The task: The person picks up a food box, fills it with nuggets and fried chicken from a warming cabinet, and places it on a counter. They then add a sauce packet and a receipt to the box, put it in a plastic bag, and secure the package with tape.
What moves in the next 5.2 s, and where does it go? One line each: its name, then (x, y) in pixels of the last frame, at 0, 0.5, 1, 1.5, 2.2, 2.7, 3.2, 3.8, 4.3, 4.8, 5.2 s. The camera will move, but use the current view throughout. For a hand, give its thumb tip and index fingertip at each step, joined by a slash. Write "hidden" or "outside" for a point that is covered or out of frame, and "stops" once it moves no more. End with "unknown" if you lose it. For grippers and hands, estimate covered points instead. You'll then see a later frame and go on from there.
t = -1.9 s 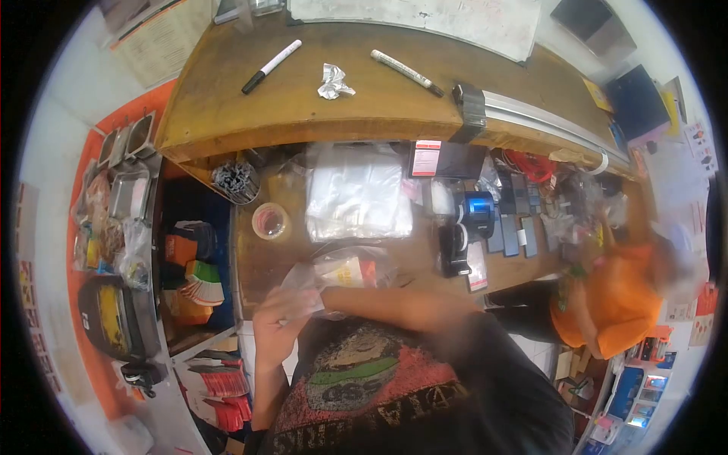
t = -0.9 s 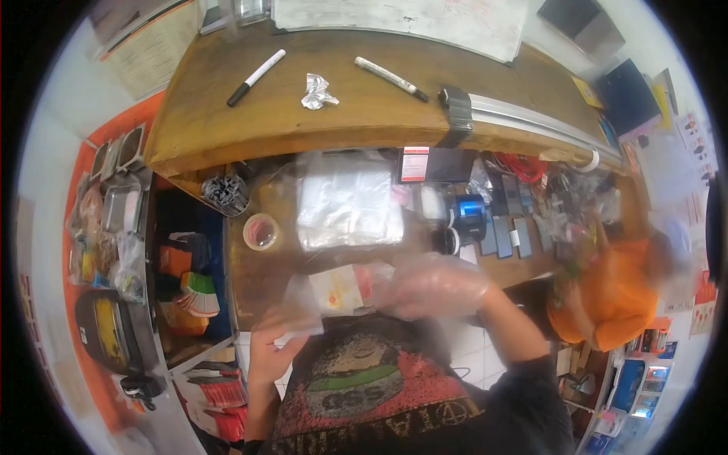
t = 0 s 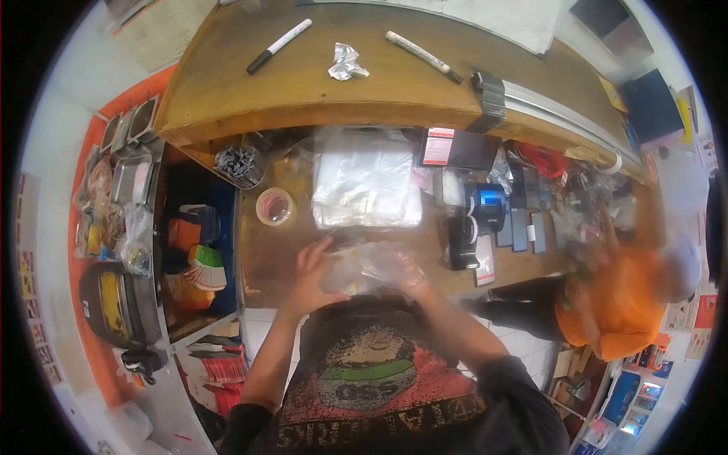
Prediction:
red and white food box: (357, 271) (357, 264) (366, 265) (372, 256) (376, 261) (399, 263) (413, 262) (394, 258) (402, 270) stops
clear plastic bag: (364, 268) (356, 255) (365, 258) (368, 263) (377, 269) (395, 262) (413, 257) (392, 248) (397, 260) (390, 259) (389, 254)
left hand: (340, 283)/(336, 260) (355, 278)/(348, 253) (379, 269)/(377, 246) (374, 267)/(369, 260) (374, 277)/(370, 271) (399, 278)/(389, 270) (410, 268)/(409, 256) (392, 269)/(385, 254) (396, 272)/(401, 265) (391, 266)/(396, 257) (390, 265)/(391, 259)
right hand: (367, 271)/(367, 253) (347, 274)/(341, 254) (361, 285)/(350, 253) (446, 179)/(451, 178) (481, 168)/(481, 168) (465, 217)/(460, 215) (408, 238)/(401, 234) (392, 263)/(392, 252) (399, 259)/(396, 247) (412, 261)/(411, 248) (404, 261)/(402, 241)

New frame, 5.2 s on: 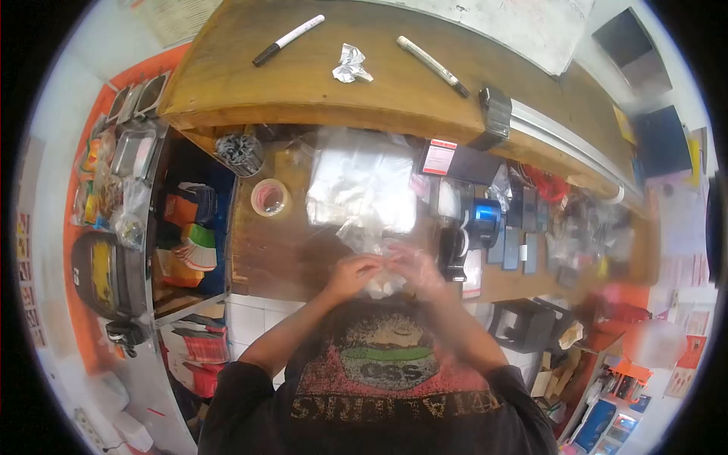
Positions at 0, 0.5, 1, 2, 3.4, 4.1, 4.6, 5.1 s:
red and white food box: (383, 280) (382, 279) (385, 278) (382, 279) (384, 262) stops
printed paper receipt: hidden hidden hidden hidden (578, 205) (145, 338) (141, 339) (137, 340)
left hand: (375, 270)/(377, 264) (376, 271)/(377, 267) (377, 269)/(378, 265) (381, 272)/(380, 270) (354, 278)/(345, 258) (145, 348)/(145, 343) (137, 347)/(138, 341) (133, 345)/(136, 339)
right hand: (390, 268)/(390, 248) (388, 265)/(390, 249) (386, 266)/(388, 250) (380, 268)/(380, 256) (575, 215)/(575, 208) (141, 318)/(142, 310) (121, 338)/(118, 320) (140, 346)/(135, 330)

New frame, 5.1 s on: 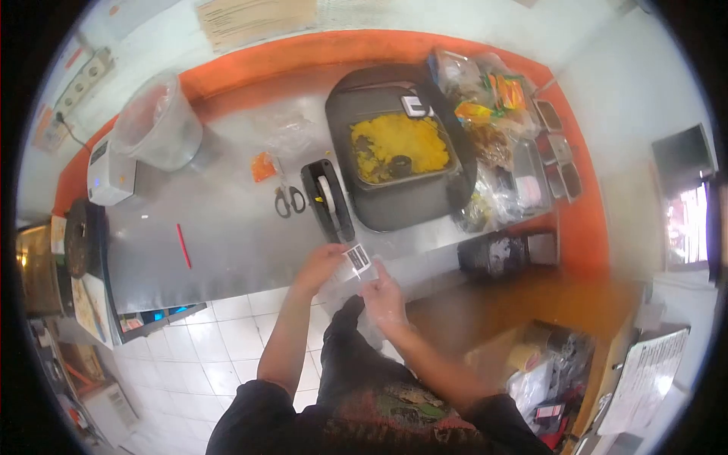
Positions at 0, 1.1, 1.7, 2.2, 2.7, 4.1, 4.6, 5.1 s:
red and white food box: (498, 426) (498, 426) (498, 426) (498, 426) (498, 426) (628, 394) (632, 340) (631, 340)
clear plastic bag: (498, 422) (498, 422) (498, 422) (498, 422) (502, 431) (634, 395) (638, 339) (636, 339)
printed paper receipt: (356, 263) (504, 423) (501, 418) (490, 425) (490, 425) (620, 404) (628, 345) (629, 366)
left hand: (342, 255)/(348, 252) (513, 418)/(510, 417) (510, 407)/(509, 404) (500, 404)/(500, 402) (511, 433)/(515, 426) (659, 386)/(663, 376) (657, 335)/(659, 319) (635, 361)/(639, 347)
right hand: (367, 288)/(379, 263) (493, 431)/(501, 432) (496, 436)/(506, 437) outside outside outside outside (535, 409)/(539, 407)

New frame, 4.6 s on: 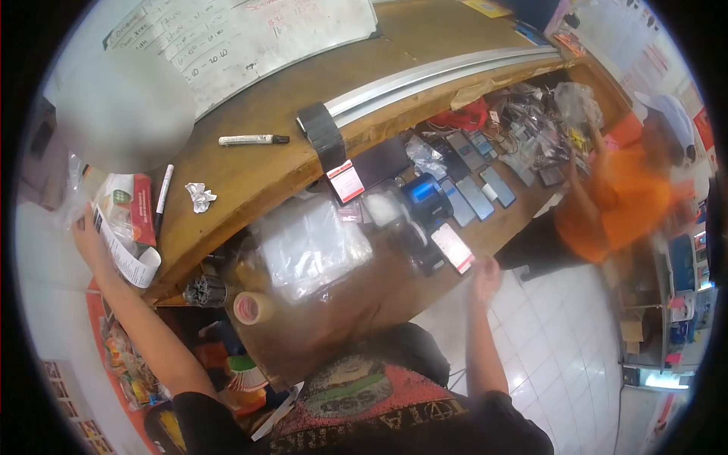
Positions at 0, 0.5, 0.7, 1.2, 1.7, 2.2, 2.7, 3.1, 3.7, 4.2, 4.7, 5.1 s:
black tape dispenser spool: hidden hidden hidden (418, 234) (414, 226) (326, 315) (313, 319) (308, 325) (247, 370) (212, 409) (268, 362) (272, 353)
empty white tape core: (417, 235) (417, 235) (417, 235) (418, 229) (418, 222) (336, 307) (323, 317) (317, 319) (246, 362) (182, 310) hidden hidden
left hand: (86, 204)/(85, 203) (100, 342)/(95, 336) (125, 370)/(120, 365) (227, 318)/(225, 314) (253, 313)/(250, 309) (335, 332)/(319, 303) (323, 328)/(306, 311) (317, 329)/(306, 316) (247, 374)/(250, 366) (206, 413)/(207, 405) (269, 371)/(261, 352) (236, 316)/(231, 313)
right hand: (478, 264)/(484, 254) (335, 226)/(335, 213) (339, 223)/(337, 213) (415, 241)/(416, 231) (410, 232)/(416, 224) (340, 319)/(341, 316) (323, 340)/(311, 317) (312, 346)/(304, 322) (242, 376)/(236, 367) (184, 326)/(193, 321) (257, 356)/(259, 349) (242, 308)/(246, 300)

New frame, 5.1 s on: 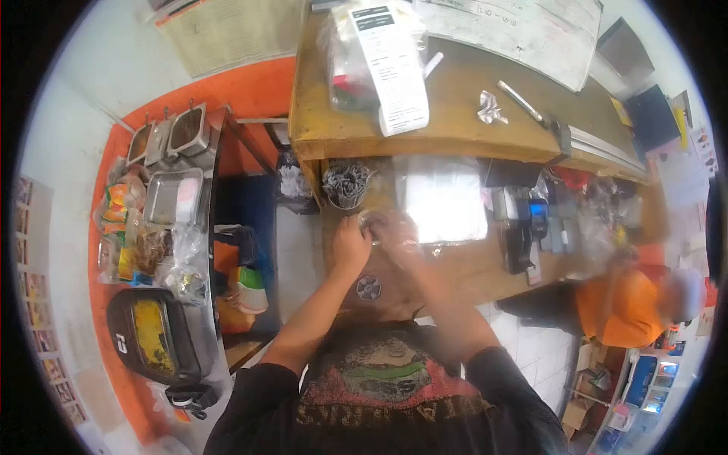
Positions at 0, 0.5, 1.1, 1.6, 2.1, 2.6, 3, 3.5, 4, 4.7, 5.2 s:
single roll of clear tape: (373, 227) (377, 243) (377, 247) (376, 241) (371, 236) (372, 249) (366, 250) stops
stack of clear tape rolls: (375, 231) (385, 245) (380, 250) (378, 243) (374, 239) (382, 250) (377, 252) (375, 255) (373, 256) hidden hidden
left hand: (366, 228)/(359, 223) (366, 240)/(363, 230) (367, 235)/(364, 234) (362, 241)/(360, 239) (394, 234)/(383, 238) (375, 260)/(373, 260) (359, 256)/(359, 256) (356, 252)/(358, 251) stops
right hand: (383, 224)/(387, 218) (385, 242)/(383, 229) (391, 233)/(394, 237) (395, 258)/(395, 260) (389, 250)/(392, 231) (380, 268)/(378, 234) (373, 266)/(375, 236) (377, 265)/(379, 238) (372, 269)/(377, 242) (366, 260)/(372, 234) (366, 258)/(370, 241)

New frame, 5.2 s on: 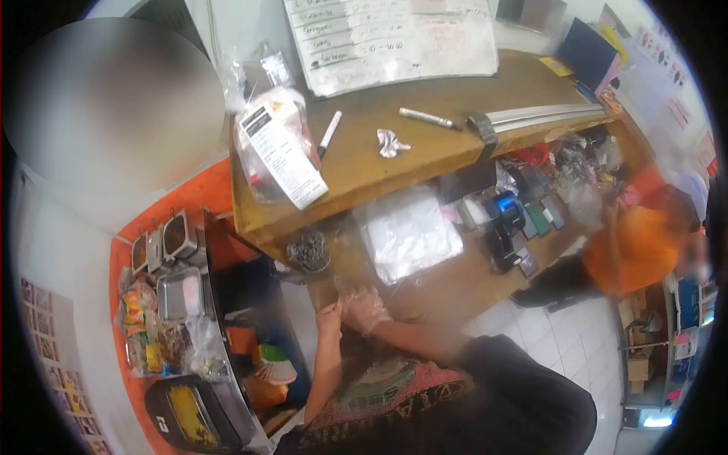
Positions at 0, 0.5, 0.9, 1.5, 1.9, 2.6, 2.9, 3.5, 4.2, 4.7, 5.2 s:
single roll of clear tape: (345, 300) (342, 305) (323, 310) (341, 290) (354, 288) (359, 299) (348, 297) (360, 310) (365, 306) (371, 336) (378, 332)
stack of clear tape rolls: hidden hidden (359, 298) (362, 275) stops
left hand: (339, 303)/(341, 302) (339, 306)/(338, 305) (317, 309)/(323, 306) (343, 303)/(343, 297) (352, 306)/(349, 302) (357, 314)/(355, 308) (348, 305)/(347, 302) (355, 312)/(361, 310) (364, 317)/(361, 311) (380, 342)/(372, 328) (386, 338)/(382, 324)
right hand: (346, 307)/(346, 292) (348, 309)/(347, 296) (349, 309)/(353, 290) (351, 287)/(356, 277) (354, 301)/(354, 296) (359, 313)/(357, 305) (353, 313)/(352, 303) (357, 322)/(361, 317) (364, 321)/(368, 314) (379, 347)/(379, 342) (383, 345)/(384, 343)

